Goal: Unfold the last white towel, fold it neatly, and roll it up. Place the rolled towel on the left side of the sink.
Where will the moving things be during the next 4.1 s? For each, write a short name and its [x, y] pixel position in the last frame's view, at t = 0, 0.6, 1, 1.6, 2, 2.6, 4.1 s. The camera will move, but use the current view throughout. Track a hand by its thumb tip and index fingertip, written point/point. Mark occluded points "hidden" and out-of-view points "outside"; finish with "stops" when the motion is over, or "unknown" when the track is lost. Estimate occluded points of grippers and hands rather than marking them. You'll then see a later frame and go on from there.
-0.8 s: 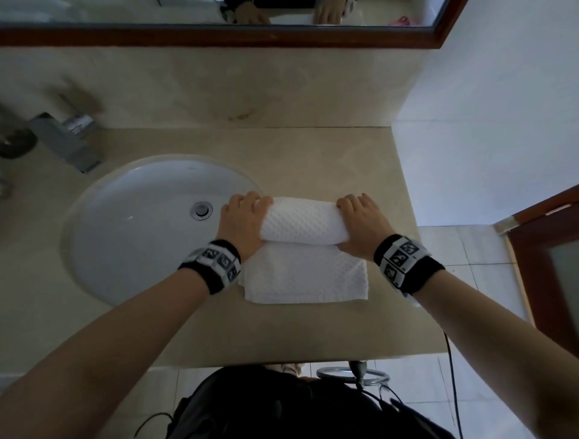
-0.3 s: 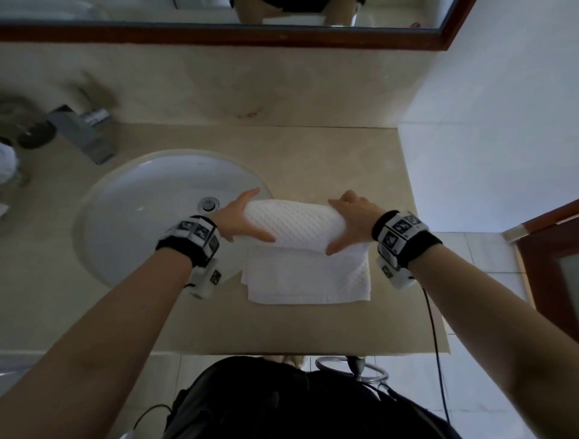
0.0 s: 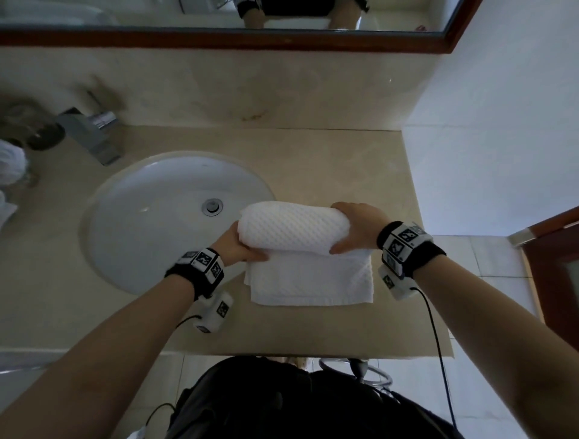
white textured towel: [303, 244] [303, 258] [309, 270] [308, 288] [309, 290] [315, 294] outside
left hand: [271, 258]/[258, 224] [241, 245]/[252, 240] [310, 272]/[312, 239] [309, 319]/[307, 260] [312, 330]/[314, 262] [296, 319]/[300, 270] outside
right hand: [327, 251]/[328, 214] [332, 274]/[323, 239] [325, 288]/[322, 258] [316, 317]/[317, 258] [316, 321]/[318, 261] [348, 257]/[344, 268] outside

